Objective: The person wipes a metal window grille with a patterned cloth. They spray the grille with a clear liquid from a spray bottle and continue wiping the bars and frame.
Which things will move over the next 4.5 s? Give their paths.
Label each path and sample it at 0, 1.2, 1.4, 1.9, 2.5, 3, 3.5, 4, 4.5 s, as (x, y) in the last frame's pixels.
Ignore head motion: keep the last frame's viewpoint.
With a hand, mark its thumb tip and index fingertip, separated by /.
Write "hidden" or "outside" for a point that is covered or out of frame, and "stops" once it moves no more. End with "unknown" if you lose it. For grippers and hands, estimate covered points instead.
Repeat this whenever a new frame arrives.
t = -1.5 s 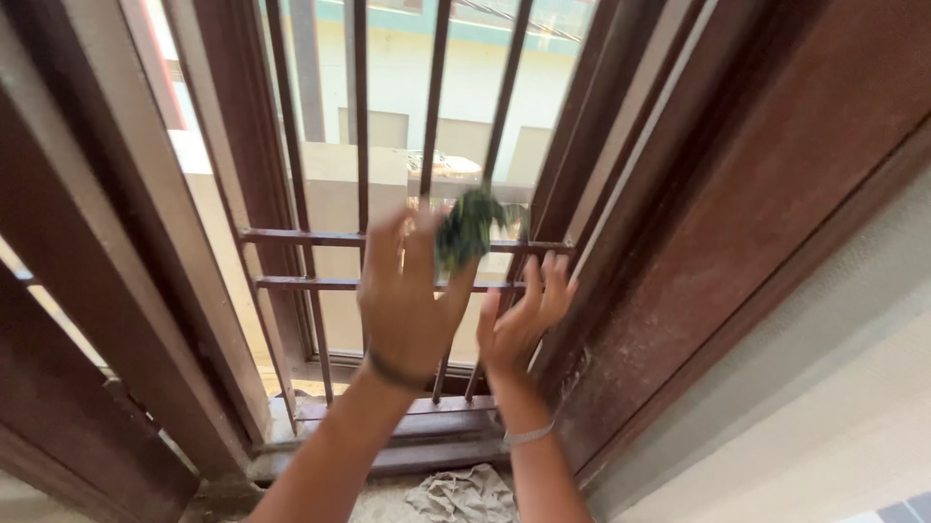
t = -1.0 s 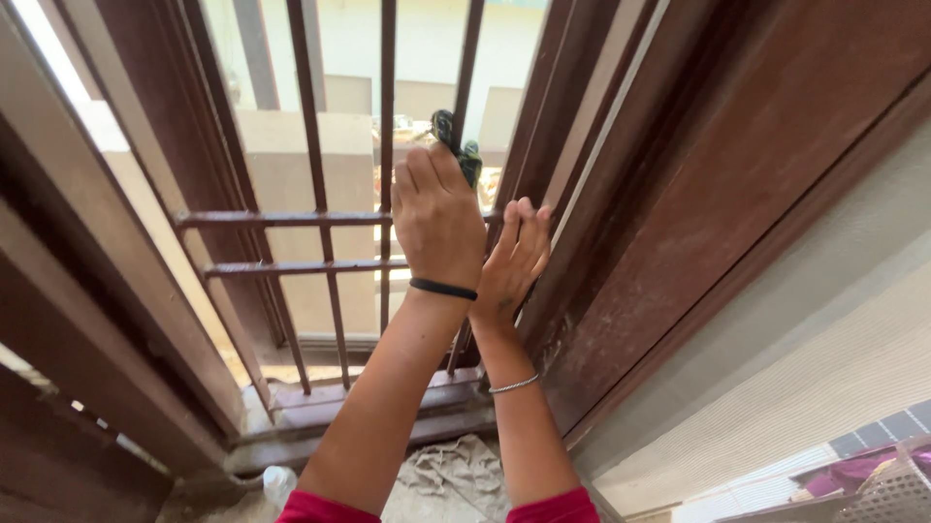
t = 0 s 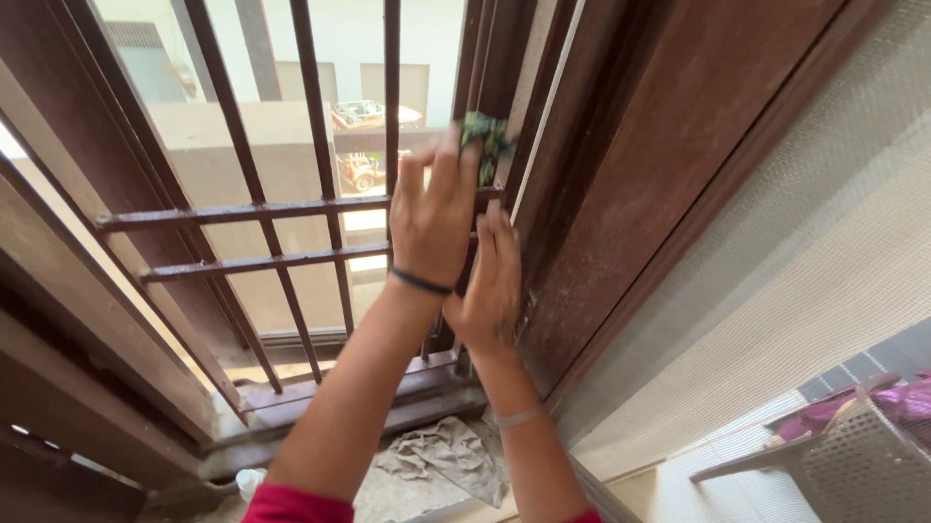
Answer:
green patterned cloth: (484, 144) (172, 206) (250, 183) (260, 252) (482, 248) (205, 283) (211, 256) (281, 248) (357, 245)
left hand: (459, 176)/(470, 136) (175, 249)/(169, 225) (272, 230)/(257, 200) (257, 268)/(257, 239) (448, 266)/(457, 237) (205, 304)/(189, 285) (229, 268)/(198, 255) (282, 277)/(274, 258) (343, 267)/(343, 247)
right hand: (431, 269)/(482, 222) (440, 349)/(457, 310) (440, 336)/(461, 298) (468, 267)/(485, 212) (472, 296)/(477, 240) (469, 297)/(472, 236) (467, 297)/(473, 232) (470, 306)/(473, 236) (473, 312)/(476, 236)

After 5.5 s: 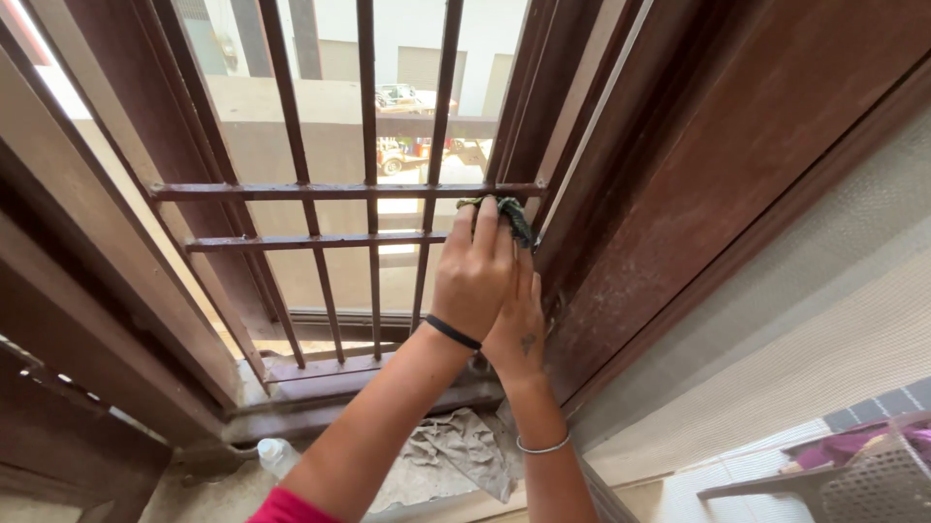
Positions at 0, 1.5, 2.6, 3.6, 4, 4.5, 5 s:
green patterned cloth: (505, 215) (317, 348) (352, 316) (389, 272) (396, 272) (395, 341) (416, 359)
left hand: (501, 246)/(500, 217) (329, 357)/(303, 344) (353, 313)/(327, 298) (401, 288)/(371, 269) (399, 283)/(376, 270) (381, 356)/(369, 325) (419, 379)/(391, 348)
right hand: (474, 292)/(507, 245) (496, 294)/(515, 225) (496, 293)/(512, 227) (493, 290)/(513, 228) (490, 290)/(514, 228) stops

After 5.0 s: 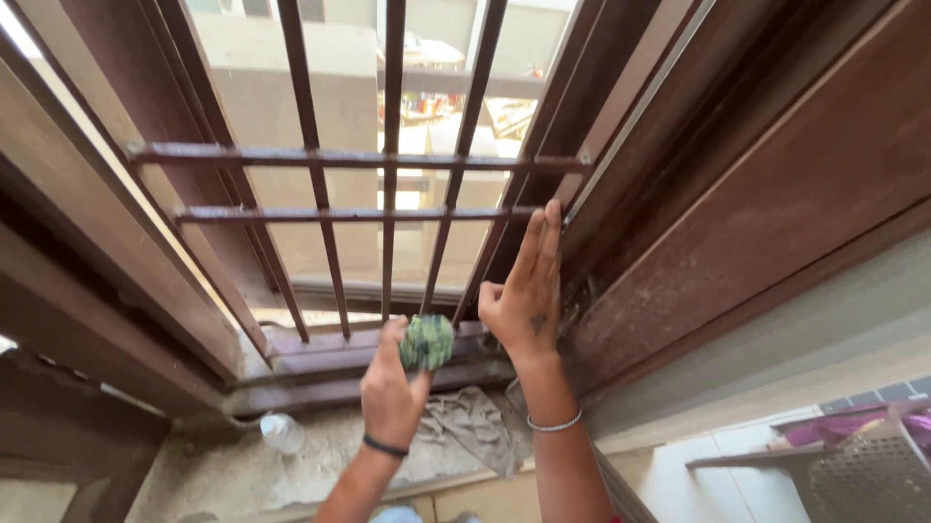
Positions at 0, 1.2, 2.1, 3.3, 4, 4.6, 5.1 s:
green patterned cloth: (426, 341) (464, 234) (460, 291) (439, 333) (421, 328) (397, 335) (367, 350)
left hand: (427, 362)/(400, 329) (457, 221)/(437, 227) (464, 311)/(448, 280) (432, 347)/(434, 331) (415, 337)/(420, 319) (394, 344)/(390, 323) (379, 368)/(373, 353)
right hand: (506, 278)/(546, 213) (505, 282)/(545, 215) (512, 280)/(544, 210) (519, 283)/(548, 208) (529, 280)/(556, 206) stops

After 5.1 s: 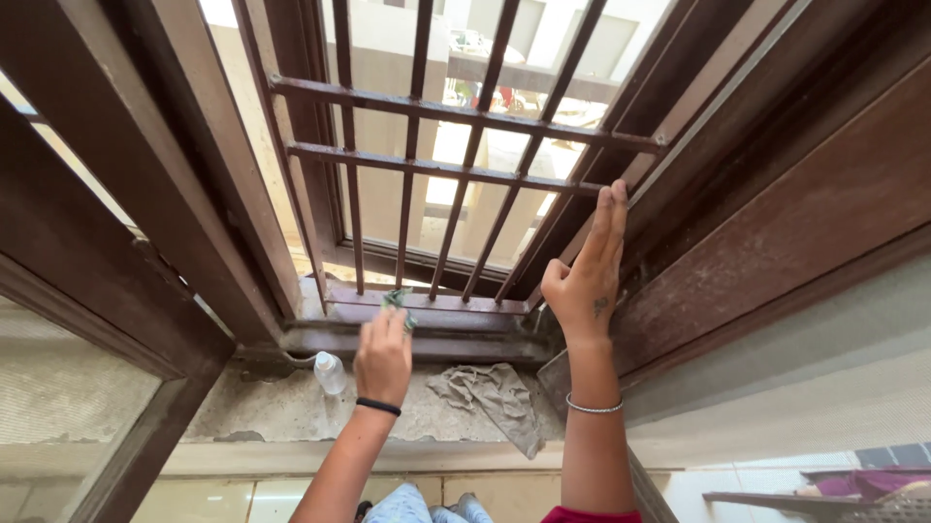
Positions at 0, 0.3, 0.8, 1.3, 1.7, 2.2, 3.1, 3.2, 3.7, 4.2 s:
green patterned cloth: (399, 308) (380, 296) (346, 286) (444, 328) (435, 320) (330, 317) (429, 320) (367, 317) (493, 329) (435, 335)
left hand: (407, 327)/(403, 312) (387, 301)/(384, 284) (363, 293)/(358, 289) (463, 343)/(465, 329) (462, 336)/(462, 329) (365, 311)/(364, 305) (419, 331)/(424, 328) (380, 332)/(384, 323) (503, 344)/(496, 335) (427, 338)/(431, 327)
right hand: (573, 257)/(611, 184) (572, 254)/(609, 182) (568, 251)/(606, 180) (569, 250)/(606, 183) (567, 253)/(600, 185) (566, 251)/(604, 182) (571, 259)/(607, 192) (570, 259)/(608, 192) (554, 254)/(602, 189) (550, 244)/(600, 184)

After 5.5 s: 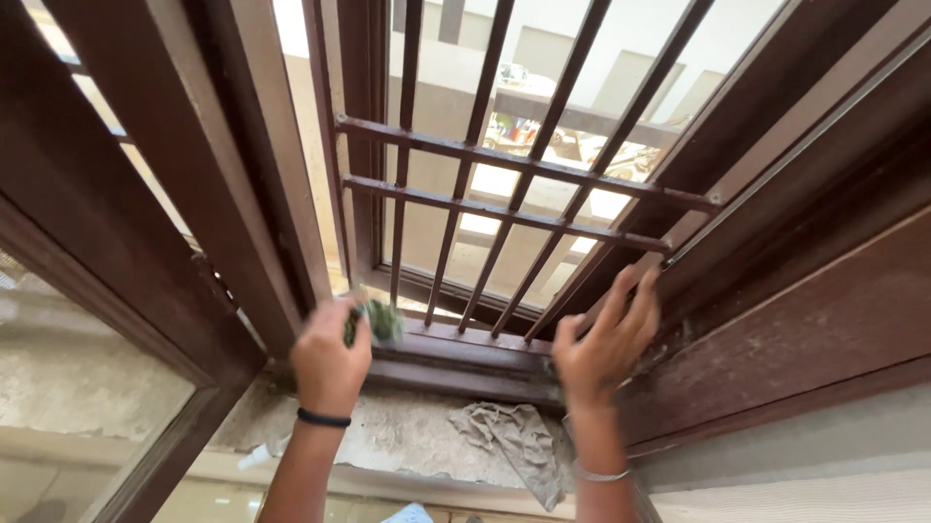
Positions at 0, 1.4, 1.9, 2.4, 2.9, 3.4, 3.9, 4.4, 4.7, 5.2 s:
green patterned cloth: (374, 321) (367, 162) (359, 6) (357, 124) (399, 333) (729, 195) (678, 220) (605, 303) (569, 343) (538, 348)
left hand: (364, 318)/(357, 304) (365, 156)/(333, 134) outside (358, 136)/(320, 103) (419, 328)/(399, 289) (722, 247)/(765, 214) (661, 272)/(682, 237) (588, 328)/(594, 294) (547, 359)/(567, 327) (519, 385)/(532, 355)
right hand: (583, 315)/(626, 270) (462, 381)/(477, 331) (460, 383)/(474, 331) (460, 383)/(477, 328) (456, 383)/(474, 325) (453, 364)/(466, 326) (458, 355)/(470, 318) (450, 389)/(460, 329) (464, 385)/(473, 337) (505, 440)/(509, 428)

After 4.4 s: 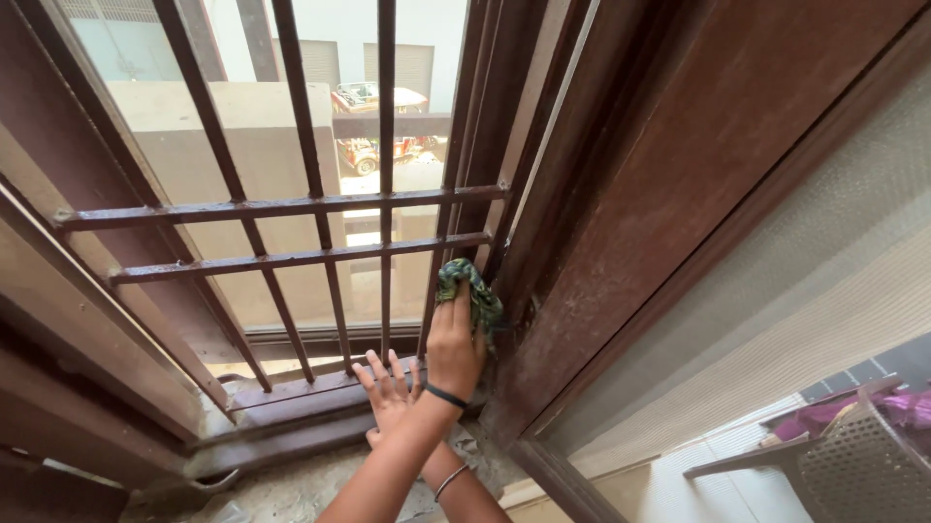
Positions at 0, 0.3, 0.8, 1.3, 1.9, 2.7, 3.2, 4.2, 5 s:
green patterned cloth: (470, 293) (463, 339) (440, 355) (365, 378) (364, 379) (296, 370) (285, 417) (362, 394) (437, 359)
left hand: (465, 321)/(456, 289) (450, 363)/(455, 326) (434, 398)/(437, 364) (374, 399)/(373, 373) (374, 407)/(374, 388) (320, 382)/(316, 369) (297, 425)/(294, 413) (367, 424)/(366, 399) (437, 401)/(444, 373)
right hand: (372, 430)/(358, 369) (381, 422)/(369, 373) (438, 457)/(438, 444) (386, 404)/(375, 366) (369, 429)/(378, 386) (325, 409)/(317, 370) (303, 431)/(287, 416) (388, 425)/(371, 401) (461, 394)/(449, 360)

